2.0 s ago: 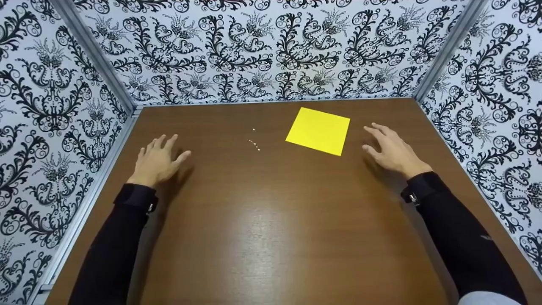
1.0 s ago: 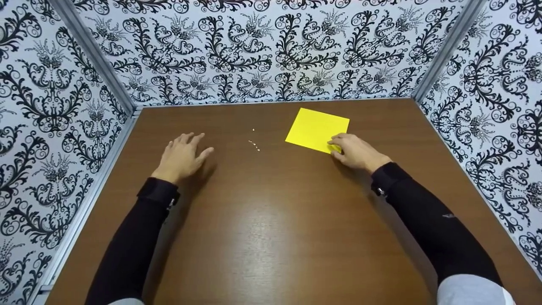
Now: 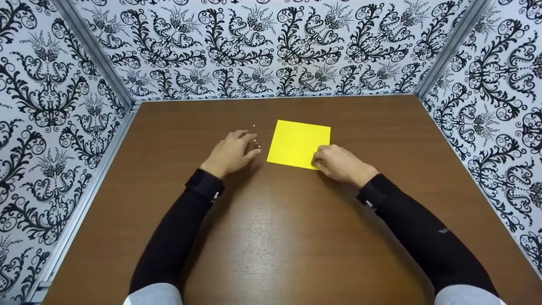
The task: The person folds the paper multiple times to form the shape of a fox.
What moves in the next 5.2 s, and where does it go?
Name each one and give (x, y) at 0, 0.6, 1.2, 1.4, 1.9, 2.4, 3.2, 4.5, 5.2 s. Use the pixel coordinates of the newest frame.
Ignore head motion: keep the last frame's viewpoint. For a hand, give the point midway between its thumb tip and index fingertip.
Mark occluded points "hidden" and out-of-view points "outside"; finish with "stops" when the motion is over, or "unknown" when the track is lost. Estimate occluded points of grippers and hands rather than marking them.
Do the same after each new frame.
yellow origami paper: (299, 144) (290, 155) (285, 160) (284, 161) (286, 164) (287, 174) (287, 174) (283, 166) (283, 166)
left hand: (260, 145) (279, 158) (277, 165) (276, 166) (278, 170) (279, 178) (280, 178) (276, 168) (270, 145)
right hand: (315, 167) (308, 178) (302, 185) (301, 185) (304, 182) (305, 180) (305, 181) (302, 186) (302, 186)

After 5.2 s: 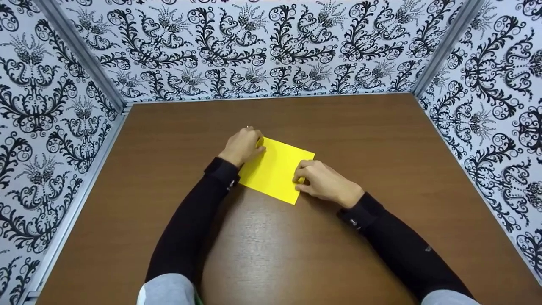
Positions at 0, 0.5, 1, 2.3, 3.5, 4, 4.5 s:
yellow origami paper: (277, 168) (277, 168) (277, 169) (276, 167) (285, 171) stops
left hand: (264, 147) (264, 145) (265, 143) (267, 137) (278, 175) (280, 184) (279, 188)

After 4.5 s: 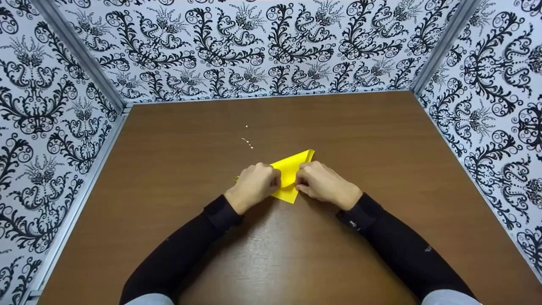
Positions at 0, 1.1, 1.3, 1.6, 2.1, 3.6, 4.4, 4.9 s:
left hand: (277, 187) (277, 192) (276, 194) (277, 193) (280, 196) (285, 200) stops

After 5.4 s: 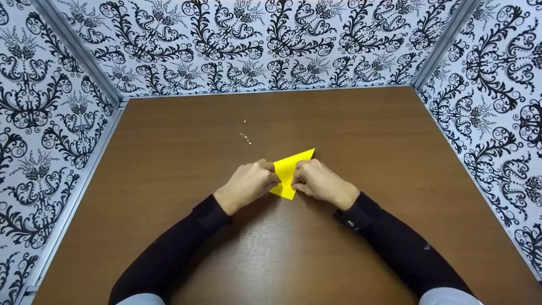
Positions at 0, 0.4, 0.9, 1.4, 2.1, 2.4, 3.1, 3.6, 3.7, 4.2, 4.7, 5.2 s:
right hand: (294, 189) (295, 189) (295, 189) (296, 170) (278, 164) (277, 164) (275, 167) (279, 170) (280, 167) (288, 170) (289, 167) (280, 163)

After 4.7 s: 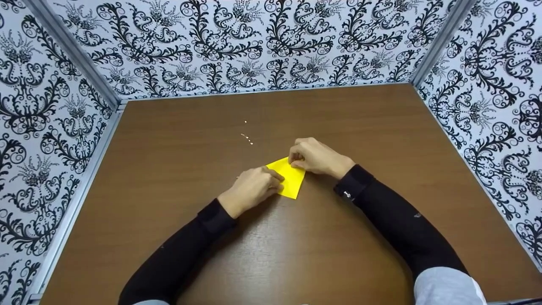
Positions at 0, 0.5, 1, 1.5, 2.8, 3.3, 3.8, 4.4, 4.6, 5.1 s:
right hand: (292, 166) (283, 163) (280, 162) (284, 160) (313, 148) (319, 144) (303, 155) (294, 179) stops

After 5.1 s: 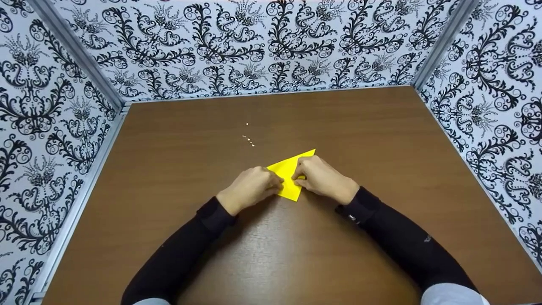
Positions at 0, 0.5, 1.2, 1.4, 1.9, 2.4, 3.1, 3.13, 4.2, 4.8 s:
left hand: (283, 192) (278, 185) (279, 172) (279, 169) (279, 171) (273, 171) (265, 174) (265, 174) (254, 179) (249, 182)

